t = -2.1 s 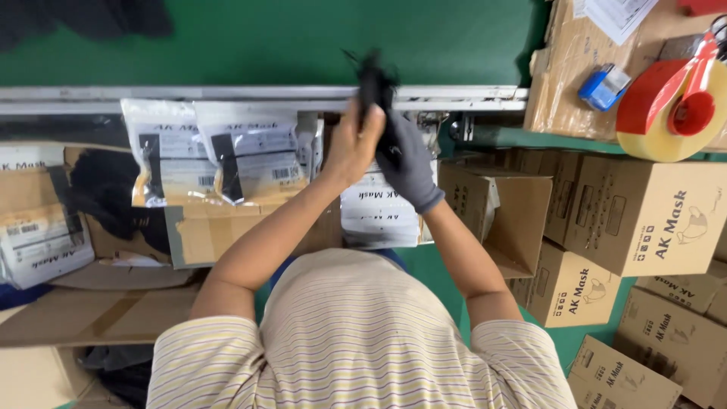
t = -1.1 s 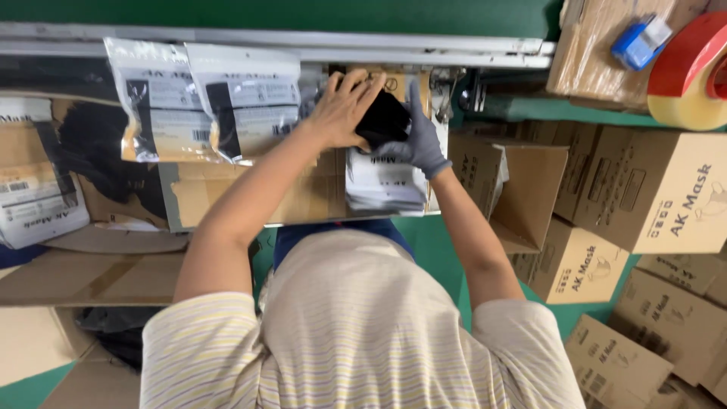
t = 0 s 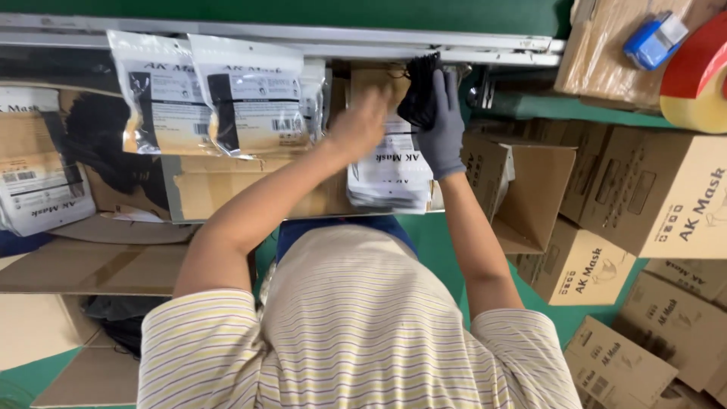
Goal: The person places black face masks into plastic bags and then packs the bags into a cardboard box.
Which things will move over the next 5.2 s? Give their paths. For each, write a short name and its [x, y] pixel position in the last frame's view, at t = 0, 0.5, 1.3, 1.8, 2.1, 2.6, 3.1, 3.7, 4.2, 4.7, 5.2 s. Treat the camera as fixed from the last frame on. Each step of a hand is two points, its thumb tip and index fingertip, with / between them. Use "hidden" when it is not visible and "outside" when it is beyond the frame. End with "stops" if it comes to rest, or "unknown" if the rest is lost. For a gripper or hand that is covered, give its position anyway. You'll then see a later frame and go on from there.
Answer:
stack of black face masks: [420, 93] [420, 95] [436, 122] [403, 170] hidden hidden hidden hidden hidden hidden hidden
AK Mask plastic bag: [390, 136] [383, 121] [366, 118] [354, 190] [320, 162] [200, 112] [94, 50] stops
stack of black face masks: hidden hidden hidden hidden hidden hidden outside outside outside outside [354, 94]
left hand: [380, 135]/[387, 109] [387, 153]/[396, 142] [412, 146]/[412, 122] [389, 159]/[377, 154] [359, 155]/[359, 153] [160, 70]/[144, 57] [94, 19]/outside outside outside outside [341, 134]/[342, 29]
right hand: [411, 117]/[425, 77] [422, 120]/[422, 84] [420, 138]/[413, 130] [387, 193]/[378, 169] [372, 160]/[375, 139] [300, 155]/[296, 145] [376, 7]/outside outside outside outside [355, 125]/[383, 57]

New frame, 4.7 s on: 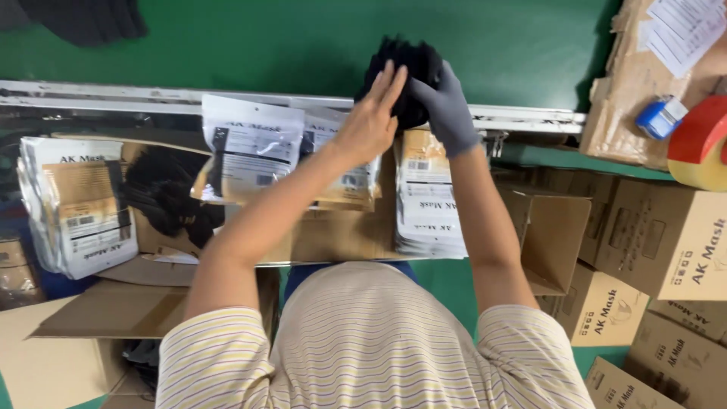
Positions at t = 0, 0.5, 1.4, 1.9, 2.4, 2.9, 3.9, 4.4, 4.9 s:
AK Mask plastic bag: [252, 150] [252, 150] [252, 150] [252, 150] [252, 150] [252, 150] [252, 150] [252, 150] [250, 130]
stack of filled AK Mask bags: [249, 158] [249, 158] [249, 158] [249, 158] [249, 158] [249, 158] [249, 158] [249, 158] [250, 136]
stack of filled AK Mask bags: [344, 161] [344, 161] [344, 161] [344, 161] [344, 161] [344, 161] [344, 161] [344, 161] [328, 145]
stack of black face masks: [401, 82] [439, 180] [436, 190] [443, 174] [445, 215] [459, 203] hidden hidden hidden
AK Mask plastic bag: [429, 182] [429, 182] [429, 182] [422, 188] [414, 177] [421, 187] [446, 251] [424, 195] [326, 139]
left hand: [385, 107]/[392, 58] [427, 214]/[439, 132] [422, 204]/[453, 152] [420, 219]/[416, 204] [426, 192]/[430, 184] [436, 211]/[444, 192] [469, 229]/[460, 229] [396, 163]/[386, 162] [278, 158]/[245, 127]
right hand: [406, 92]/[426, 61] [438, 205]/[470, 153] [420, 200]/[447, 148] [445, 200]/[449, 165] [455, 221]/[449, 205] [442, 207]/[434, 198] [462, 238]/[460, 232] [428, 215]/[428, 192] [334, 145]/[334, 137]

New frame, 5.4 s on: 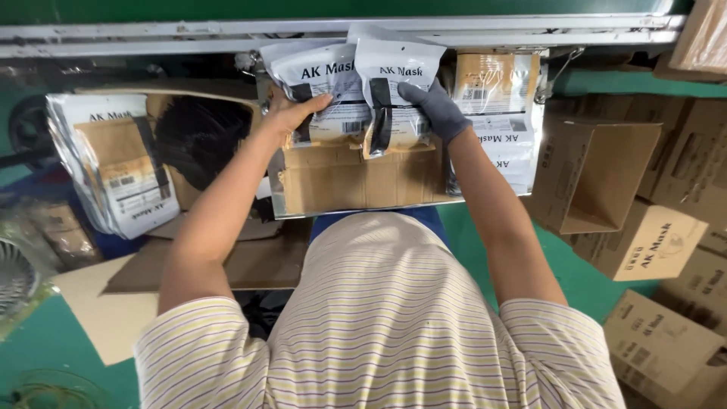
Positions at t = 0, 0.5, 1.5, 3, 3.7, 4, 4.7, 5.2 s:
AK Mask plastic bag: [316, 93] [294, 100] [616, 224] hidden hidden hidden hidden hidden
stack of filled AK Mask bags: [316, 99] [294, 106] [600, 222] [487, 176] [497, 205] [498, 211] [504, 189] [501, 196]
stack of filled AK Mask bags: [398, 102] [384, 111] [580, 271] [541, 170] [517, 191] [529, 189] [569, 155] [569, 155]
AK Mask plastic bag: [396, 94] [376, 103] [554, 262] hidden hidden hidden hidden hidden
left hand: [329, 101]/[282, 80] [297, 111]/[262, 81] [588, 220]/[587, 192] [500, 188]/[498, 169] [499, 218]/[504, 173] [504, 222]/[504, 177] [516, 216]/[506, 175] [488, 194]/[504, 175]
right hand: [403, 86]/[406, 67] [387, 92]/[398, 70] [570, 266]/[564, 250] [512, 188]/[532, 176] [497, 182]/[506, 169] [511, 202]/[505, 188] [511, 187]/[513, 171] [492, 202]/[493, 187]

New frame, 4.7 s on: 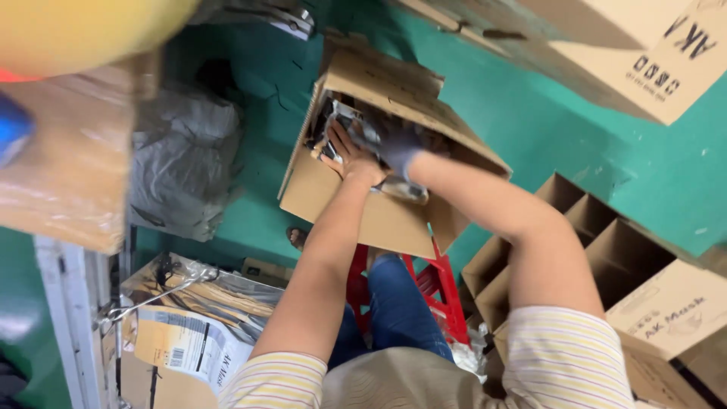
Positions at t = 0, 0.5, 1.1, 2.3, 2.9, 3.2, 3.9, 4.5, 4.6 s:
stack of filled AK Mask bags: [361, 148] [383, 141] [238, 219] stops
stack of black face masks: hidden hidden outside outside outside [52, 286] [92, 276] [128, 219] [75, 215]
AK Mask plastic bag: [195, 347] [195, 347] [195, 347] [195, 347] [195, 347] [195, 347] [195, 347] [152, 216] [143, 227]
left hand: [398, 167]/[356, 126] [363, 155]/[365, 116] [31, 278]/[7, 272] outside [2, 299]/outside [135, 281]/outside [130, 275]/[41, 242] [185, 232]/[186, 219] [178, 243]/[176, 228]
right hand: [362, 143]/[356, 116] [384, 152]/[372, 133] outside outside [30, 296]/outside [110, 301]/outside [125, 280]/[86, 251] [154, 215]/[116, 192] [134, 224]/[80, 203]

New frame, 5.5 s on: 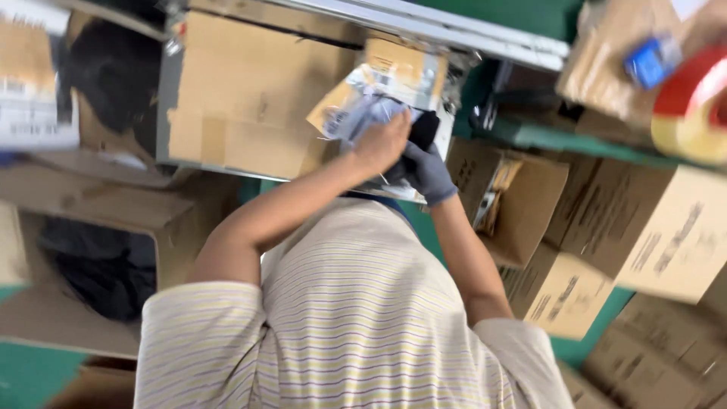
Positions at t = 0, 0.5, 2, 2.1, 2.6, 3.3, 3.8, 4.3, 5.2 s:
stack of black face masks: [416, 136] [339, 136] hidden hidden hidden hidden hidden hidden hidden
AK Mask plastic bag: [363, 114] [334, 160] [299, 97] stops
small bunch of black face masks: hidden hidden [161, 144] [161, 144] [160, 146] [168, 149] [48, 97] outside outside
left hand: [404, 137]/[412, 115] [400, 158]/[395, 155] [157, 113]/[151, 129] [156, 116]/[153, 131] [150, 120]/[149, 133] [152, 129]/[152, 132] [59, 99]/[35, 95] outside outside
right hand: [412, 139]/[405, 130] [378, 168]/[375, 149] [491, 28]/[541, 19] [489, 25]/[537, 18] [495, 26]/[544, 21] [510, 39]/[559, 37] [545, 26]/[563, 26] outside outside

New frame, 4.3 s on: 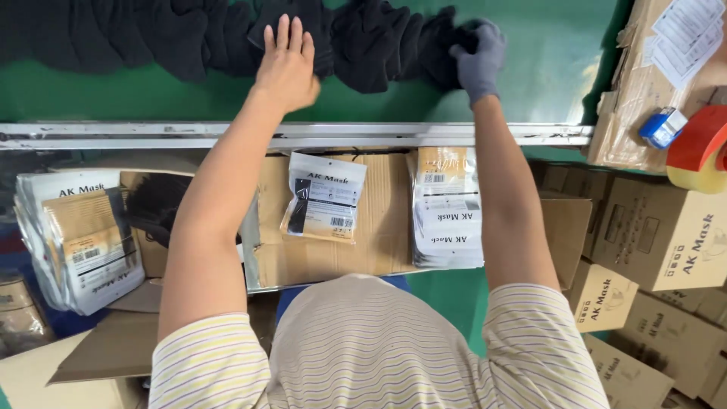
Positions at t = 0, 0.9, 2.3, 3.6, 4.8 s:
small bunch of black face masks: [290, 34] [365, 34] hidden hidden hidden
stack of black face masks: [426, 48] [439, 102] [452, 197] [462, 221] hidden
AK Mask plastic bag: [446, 201] [446, 201] [446, 201] [406, 176] [412, 252]
left hand: [308, 69]/[303, 27] [357, 96]/[359, 54] [418, 194]/[439, 156] [428, 204]/[434, 188] [424, 209]/[417, 210]
right hand: [457, 45]/[473, 29] [424, 93]/[429, 70] [432, 203]/[439, 172] [441, 211]/[437, 202] [419, 221]/[420, 215]

